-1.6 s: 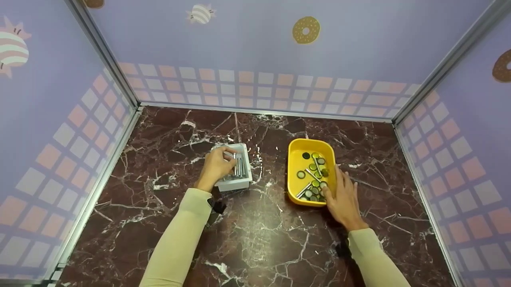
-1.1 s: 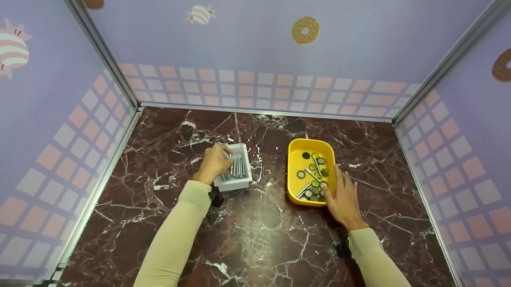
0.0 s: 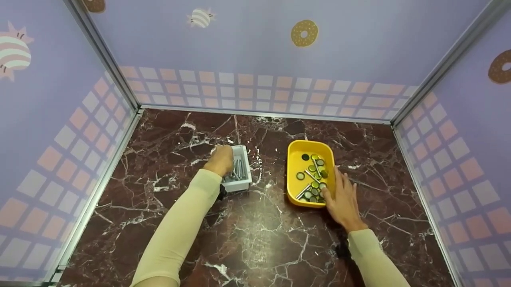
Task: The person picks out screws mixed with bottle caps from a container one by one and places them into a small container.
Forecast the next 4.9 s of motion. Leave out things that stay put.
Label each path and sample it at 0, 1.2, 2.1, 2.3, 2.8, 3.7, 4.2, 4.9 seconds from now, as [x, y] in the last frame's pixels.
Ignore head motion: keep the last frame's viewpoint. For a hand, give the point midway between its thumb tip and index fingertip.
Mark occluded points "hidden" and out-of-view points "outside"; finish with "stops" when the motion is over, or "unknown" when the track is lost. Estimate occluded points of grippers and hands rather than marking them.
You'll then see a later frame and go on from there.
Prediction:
silver metal screw: [303, 191] [303, 191] [303, 191] [303, 191] hidden hidden hidden [310, 178]
left hand: [226, 161] [252, 147] [298, 163] [302, 167] [310, 175] [303, 173] [305, 176] [307, 175]

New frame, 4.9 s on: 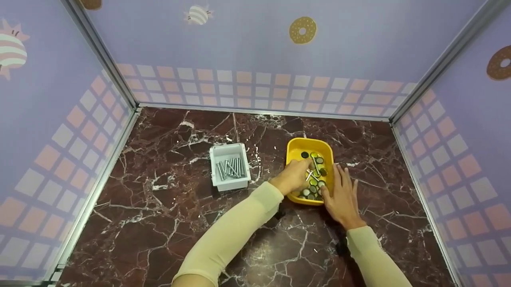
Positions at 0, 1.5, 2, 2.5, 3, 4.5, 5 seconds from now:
silver metal screw: [309, 175] [259, 161] [245, 158] [233, 156] [229, 157] hidden hidden
left hand: [306, 173] [257, 157] [243, 153] [230, 153] [227, 155] [237, 154] [252, 152]

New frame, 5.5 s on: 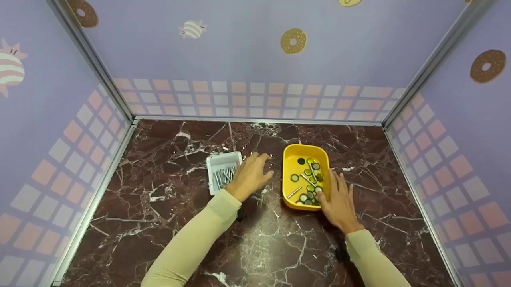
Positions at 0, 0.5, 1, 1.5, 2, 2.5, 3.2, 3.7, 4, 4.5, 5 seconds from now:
silver metal screw: [311, 169] [311, 169] [311, 169] hidden hidden hidden hidden hidden [311, 173] [309, 173] [297, 178]
left hand: [269, 162] [283, 164] [299, 169] [311, 170] [313, 169] [312, 169] [306, 171] [307, 170] [306, 172] [307, 173] [298, 171]

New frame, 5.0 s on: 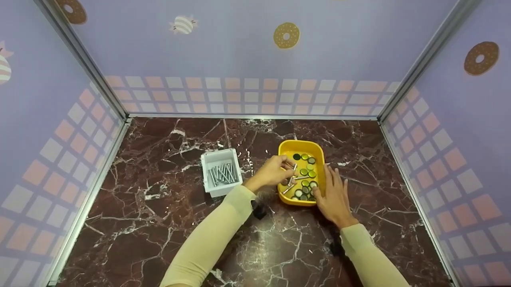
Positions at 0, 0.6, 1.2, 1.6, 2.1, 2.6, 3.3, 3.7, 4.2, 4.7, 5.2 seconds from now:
silver metal screw: [292, 174] [272, 173] [252, 171] [242, 168] [228, 170] [218, 167] hidden hidden hidden hidden hidden
left hand: [292, 167] [272, 163] [254, 162] [242, 160] [228, 160] [217, 157] [214, 159] [216, 157] [219, 157] [229, 151] [253, 149]

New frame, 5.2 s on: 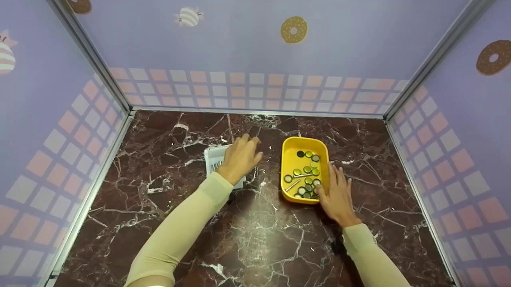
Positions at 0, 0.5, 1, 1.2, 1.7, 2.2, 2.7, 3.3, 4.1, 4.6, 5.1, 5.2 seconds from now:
silver metal screw: [303, 175] [303, 175] hidden hidden hidden hidden hidden hidden [299, 165] [289, 162] [277, 164] [274, 162]
left hand: [257, 145] [282, 152] [303, 164] [308, 166] [306, 168] [307, 173] [305, 175] [301, 170] [297, 164] [289, 161] [277, 159] [274, 158]

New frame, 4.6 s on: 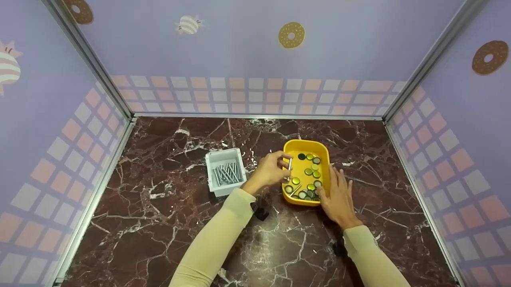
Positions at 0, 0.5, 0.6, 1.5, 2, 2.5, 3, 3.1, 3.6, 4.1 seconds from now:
silver metal screw: [290, 164] [278, 166] [275, 165] [247, 161] [234, 162] [226, 164] hidden hidden hidden hidden
left hand: [289, 164] [278, 162] [275, 161] [247, 156] [232, 158] [226, 161] [232, 162] [233, 162] [231, 157] [244, 152]

